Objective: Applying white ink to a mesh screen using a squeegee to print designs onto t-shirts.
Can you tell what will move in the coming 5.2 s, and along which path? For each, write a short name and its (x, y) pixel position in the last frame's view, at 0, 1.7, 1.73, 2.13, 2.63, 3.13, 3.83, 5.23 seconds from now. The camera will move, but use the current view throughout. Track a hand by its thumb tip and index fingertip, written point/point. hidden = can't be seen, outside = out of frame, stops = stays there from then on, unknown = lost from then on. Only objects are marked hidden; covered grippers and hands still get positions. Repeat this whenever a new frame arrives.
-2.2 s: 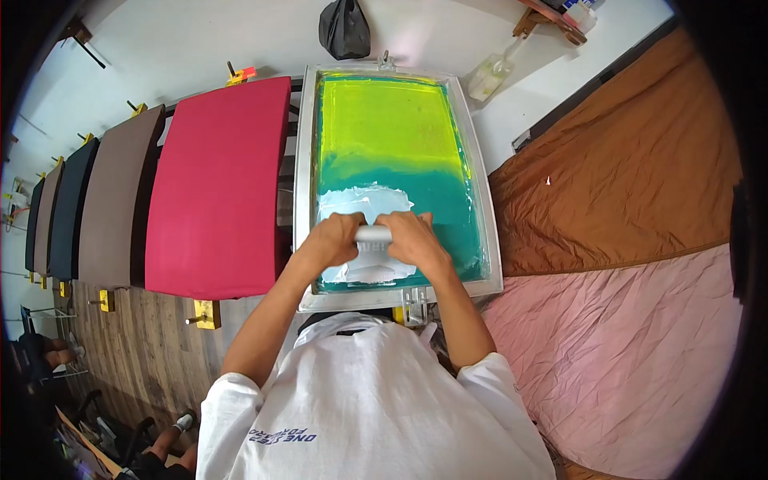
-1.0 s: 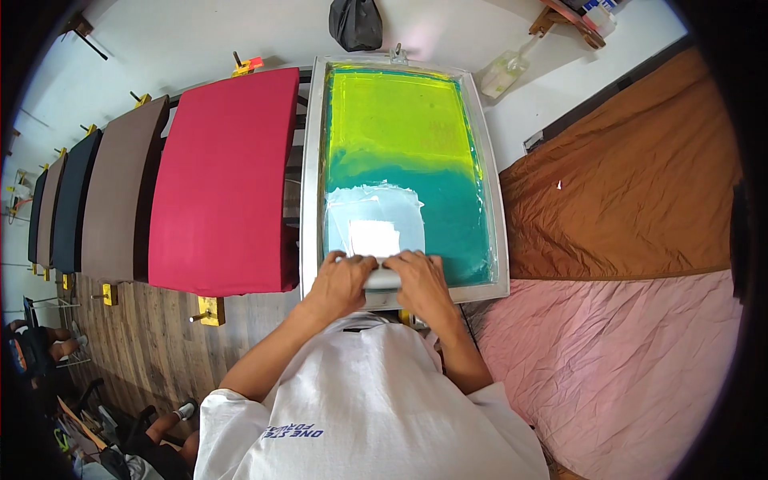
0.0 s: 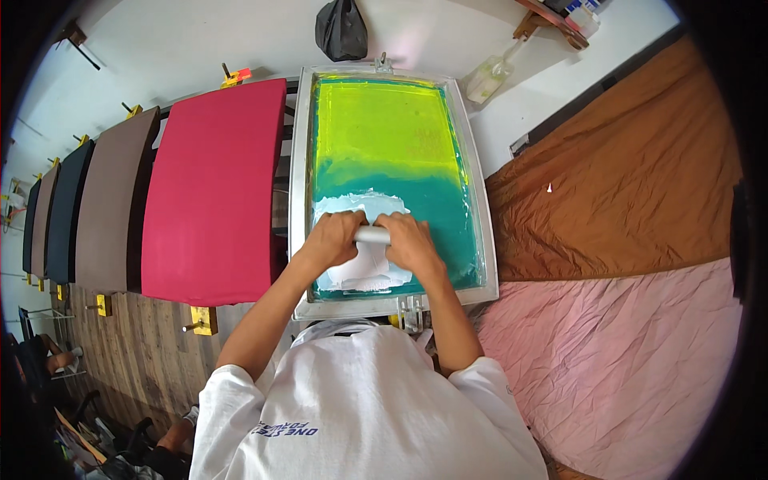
squeegee with aluminum handle: (372, 235) (368, 292) (367, 294) (358, 238) (352, 258) (356, 242) (360, 246) (365, 268)
left hand: (348, 238)/(362, 225) (343, 309)/(361, 283) (342, 309)/(360, 283) (336, 255)/(357, 232) (329, 274)/(352, 245) (332, 259)/(353, 234) (339, 271)/(357, 241) (341, 285)/(359, 254)
right hand: (394, 243)/(381, 228) (392, 303)/(373, 283) (392, 303)/(373, 284) (375, 248)/(367, 235) (369, 264)/(360, 246) (370, 250)/(361, 235) (381, 262)/(365, 241) (384, 278)/(367, 254)

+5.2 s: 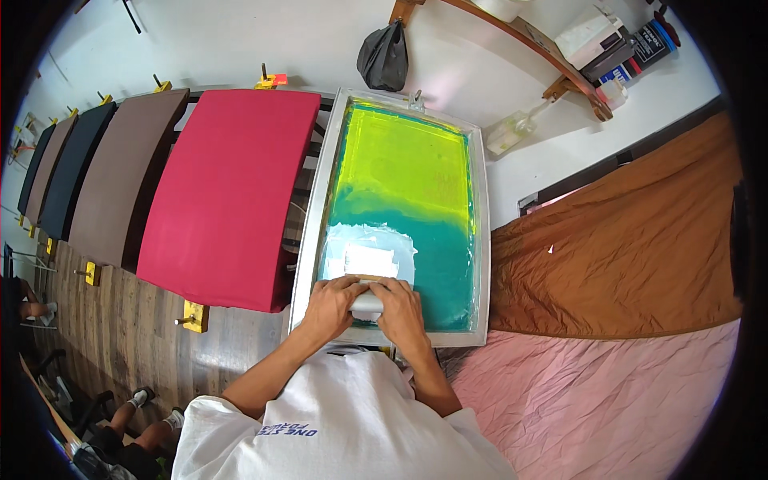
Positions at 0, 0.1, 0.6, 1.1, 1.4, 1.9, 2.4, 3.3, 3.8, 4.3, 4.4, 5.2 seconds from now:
squeegee with aluminum handle: (367, 298) (365, 295) (365, 301) (363, 307) (365, 312) (366, 313) (368, 318) (370, 324) (368, 250) (364, 327) stops
right hand: (383, 310)/(372, 285) (385, 311)/(373, 285) (385, 316)/(372, 291) (381, 320)/(370, 297) (384, 322)/(373, 300) (382, 330)/(373, 305) (383, 334)/(374, 308) (388, 334)/(375, 307) (386, 260)/(376, 247) (385, 333)/(371, 312) (385, 335)/(371, 315) (385, 343)/(373, 318)

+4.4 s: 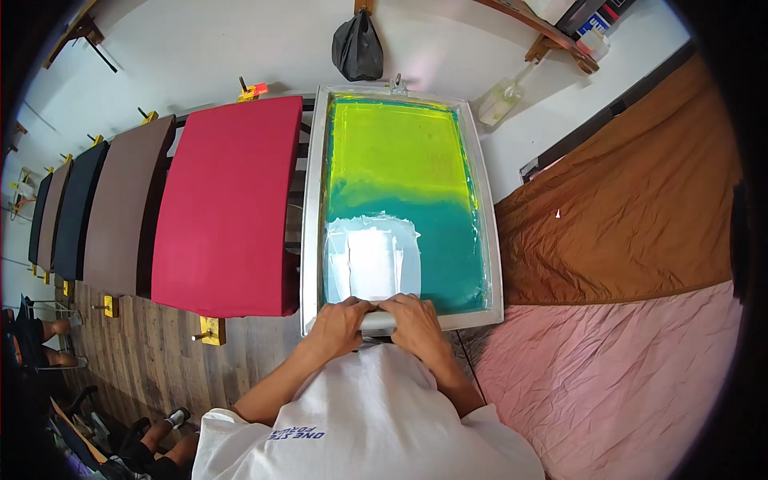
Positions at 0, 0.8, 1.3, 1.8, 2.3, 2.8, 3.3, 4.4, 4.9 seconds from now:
squeegee with aluminum handle: (378, 319) (377, 320) (377, 255) (379, 300) (373, 267) (370, 278) (371, 289) (371, 301) (375, 305)
left hand: (355, 326)/(370, 305) (355, 337)/(375, 307) (352, 266)/(369, 248) (357, 315)/(370, 285) (349, 280)/(370, 255) (347, 291)/(367, 265) (349, 296)/(369, 272) (347, 316)/(369, 288) (351, 320)/(372, 293)
right hand: (399, 322)/(382, 304) (400, 331)/(384, 306) (399, 263)/(383, 246) (399, 310)/(383, 287) (392, 278)/(380, 260) (388, 284)/(378, 265) (387, 289)/(381, 279) (391, 306)/(380, 291) (394, 314)/(382, 296)

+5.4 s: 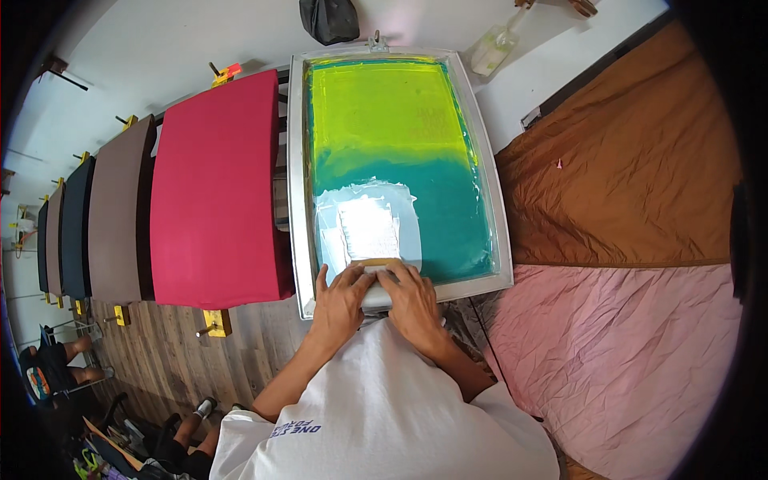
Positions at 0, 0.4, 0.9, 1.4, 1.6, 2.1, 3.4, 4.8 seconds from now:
squeegee with aluminum handle: (376, 284) (379, 291) (367, 215) (380, 291) (385, 279) (374, 253) (389, 250) (391, 227)
left hand: (352, 303)/(371, 275) (355, 309)/(374, 281) (343, 227)/(360, 210) (362, 302)/(372, 279) (359, 291)/(368, 274) (355, 271)/(365, 246) (365, 262)/(368, 244) (365, 239)/(376, 223)
right hand: (398, 294)/(383, 276) (397, 297)/(385, 281) (393, 223)/(375, 209) (401, 295)/(385, 276) (404, 283)/(387, 267) (401, 266)/(383, 245) (402, 261)/(388, 242) (412, 234)/(394, 219)

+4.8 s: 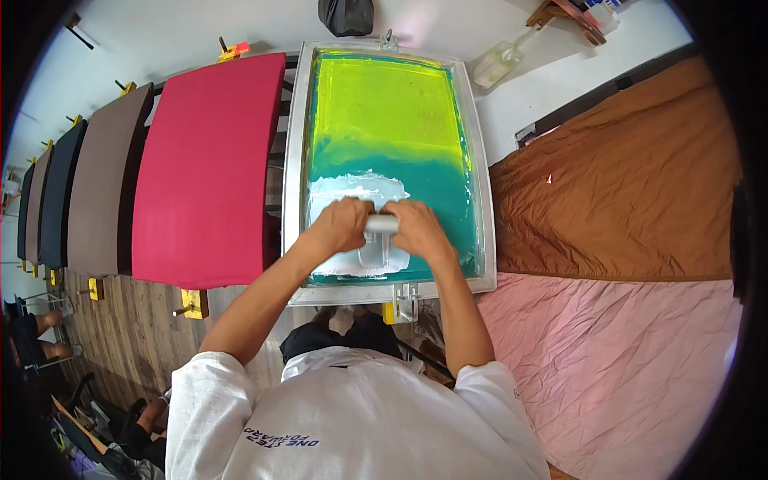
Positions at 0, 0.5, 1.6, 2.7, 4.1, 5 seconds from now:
squeegee with aluminum handle: (382, 223) (370, 240) (362, 232) (366, 243) (362, 207) (363, 228)
left hand: (355, 232)/(367, 217) (343, 250)/(353, 237) (339, 243)/(350, 227) (342, 249)/(351, 237) (337, 219)/(347, 205) (340, 232)/(351, 222)
right hand: (401, 231)/(385, 216) (391, 248)/(375, 234) (384, 242)/(367, 222) (387, 249)/(371, 233) (384, 221)/(367, 204) (385, 240)/(369, 224)

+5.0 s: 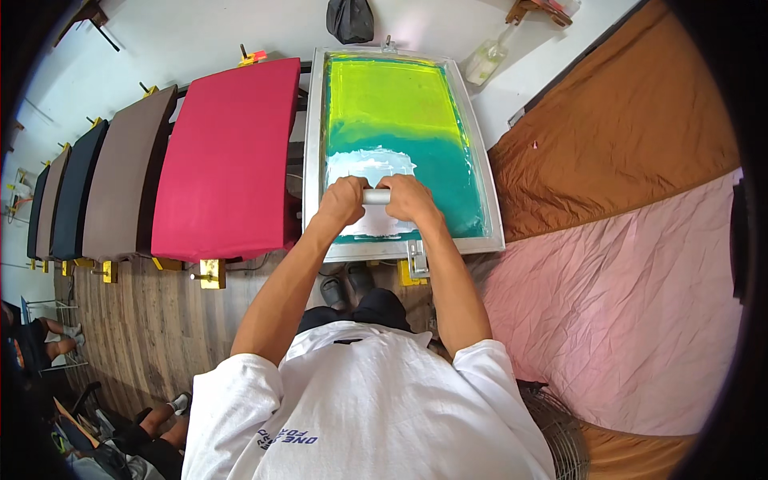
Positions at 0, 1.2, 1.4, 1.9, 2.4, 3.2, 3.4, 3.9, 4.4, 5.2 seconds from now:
squeegee with aluminum handle: (376, 197) (362, 190) (361, 196) (370, 210) (374, 198) (372, 192) (378, 227) (371, 198) (378, 227) (367, 171)
left hand: (355, 202)/(365, 193) (345, 197)/(356, 184) (344, 204)/(358, 190) (350, 218)/(359, 208) (352, 209)/(362, 199) (352, 198)/(361, 187) (356, 230)/(365, 218) (349, 208)/(362, 191) (356, 234)/(367, 220) (343, 177)/(355, 166)
right hand: (396, 205)/(381, 194) (380, 197)/(370, 187) (380, 204)/(370, 193) (393, 218)/(380, 206) (395, 209)/(380, 195) (390, 199)/(378, 188) (396, 227)/(382, 216) (388, 206)/(376, 191) (398, 234)/(382, 218) (385, 183)/(373, 170)

